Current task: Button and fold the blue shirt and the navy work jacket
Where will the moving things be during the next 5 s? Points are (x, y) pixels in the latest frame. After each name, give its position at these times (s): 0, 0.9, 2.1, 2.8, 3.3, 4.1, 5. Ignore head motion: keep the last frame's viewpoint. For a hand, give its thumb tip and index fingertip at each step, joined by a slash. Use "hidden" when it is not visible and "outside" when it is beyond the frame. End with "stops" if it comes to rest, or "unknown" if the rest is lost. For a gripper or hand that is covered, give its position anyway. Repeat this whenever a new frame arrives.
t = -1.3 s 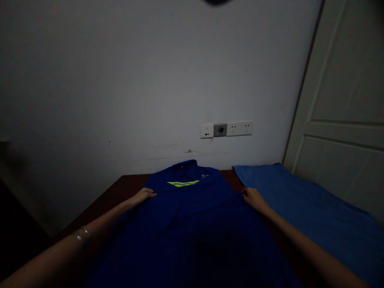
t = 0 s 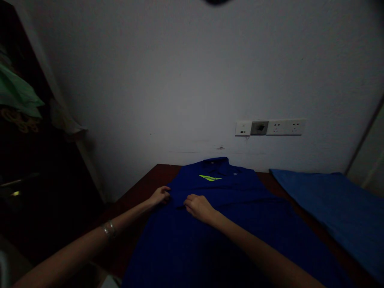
left hand: (169, 194)/(170, 189) (182, 188)/(179, 195) (176, 215)/(177, 216) (180, 223)/(180, 221) (170, 217)/(175, 211) (168, 201)/(171, 199) (179, 227)/(184, 224)
right hand: (187, 207)/(186, 207) (188, 193)/(187, 193) (183, 211)/(180, 204) (187, 195)/(185, 193) (185, 225)/(182, 224) (195, 223)/(188, 212) (214, 217)/(206, 211)

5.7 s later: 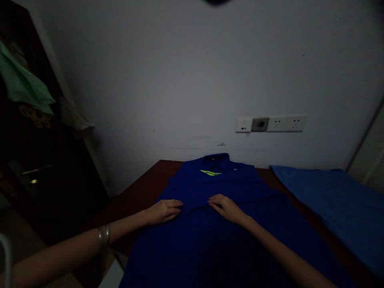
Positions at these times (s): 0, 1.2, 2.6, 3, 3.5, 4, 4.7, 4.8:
royal blue collared shirt: (215, 220) (214, 220) (219, 198) (215, 196) (213, 192) (212, 188) (223, 199) (224, 201)
left hand: (176, 216)/(184, 212) (172, 207)/(179, 208) (232, 168)/(231, 168) (257, 166)/(251, 165) (252, 163)/(249, 163) (251, 160)/(251, 160) (236, 186)/(236, 179) (226, 187)/(227, 180)
right hand: (212, 205)/(207, 204) (216, 212)/(208, 202) (272, 188)/(270, 189) (273, 188)/(270, 190) (276, 192)/(277, 194) (280, 195)/(282, 195) (277, 194)/(278, 190) (259, 189)/(259, 182)

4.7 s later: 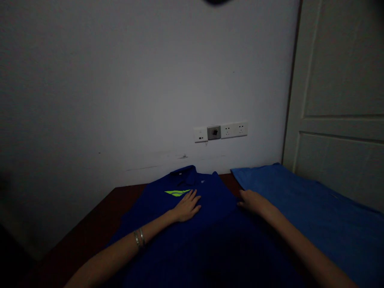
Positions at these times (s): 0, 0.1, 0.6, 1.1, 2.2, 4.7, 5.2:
royal blue collared shirt: (189, 228) (189, 232) (182, 240) (182, 246) (179, 266) hidden (181, 266)
left hand: (201, 208)/(201, 197) (190, 213)/(192, 201) (143, 221)/(137, 227) (134, 228)/(130, 229) (125, 284)/(141, 265) unknown
right hand: (239, 205)/(239, 200) (222, 206)/(222, 195) (216, 203)/(216, 194) (219, 203)/(219, 194) (207, 225)/(207, 211) unknown

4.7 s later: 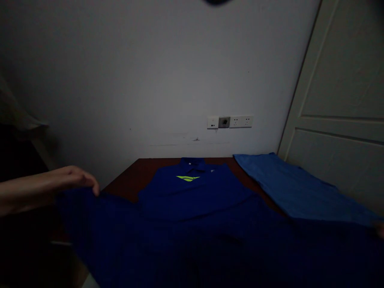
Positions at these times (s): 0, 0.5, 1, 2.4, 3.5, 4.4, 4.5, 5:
royal blue collared shirt: hidden (200, 188) (196, 192) (197, 191) (197, 192) (194, 196) stops

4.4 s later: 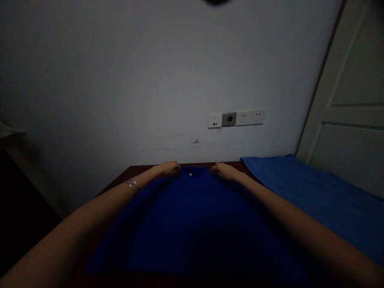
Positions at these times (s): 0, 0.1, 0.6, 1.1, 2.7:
right hand: (217, 173)/(211, 173) (213, 171)/(208, 171) (205, 169)/(202, 170) (206, 167)/(203, 168) (254, 187)/(255, 194)

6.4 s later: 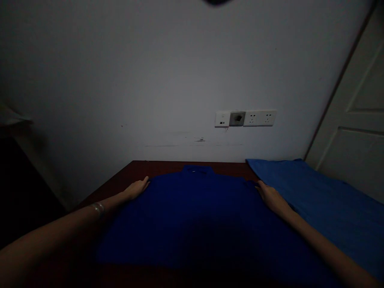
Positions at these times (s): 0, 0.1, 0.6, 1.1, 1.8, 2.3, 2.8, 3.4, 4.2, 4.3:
royal blue collared shirt: (203, 216) (202, 216) (203, 218) (203, 218) (207, 219) (200, 220) (203, 224) (208, 229) stops
left hand: (151, 183)/(149, 184) (150, 183)/(148, 184) (148, 190)/(146, 191) (148, 192)/(146, 192) (188, 155)/(189, 154) (228, 177)/(227, 172) (132, 230)/(130, 220) (105, 256)/(107, 247) (212, 207)/(207, 195) (211, 211)/(207, 198)
right hand: (256, 188)/(255, 188) (259, 189)/(257, 188) (261, 195)/(260, 197) (262, 198)/(262, 199) (291, 215)/(292, 221) (314, 250)/(315, 246) unknown

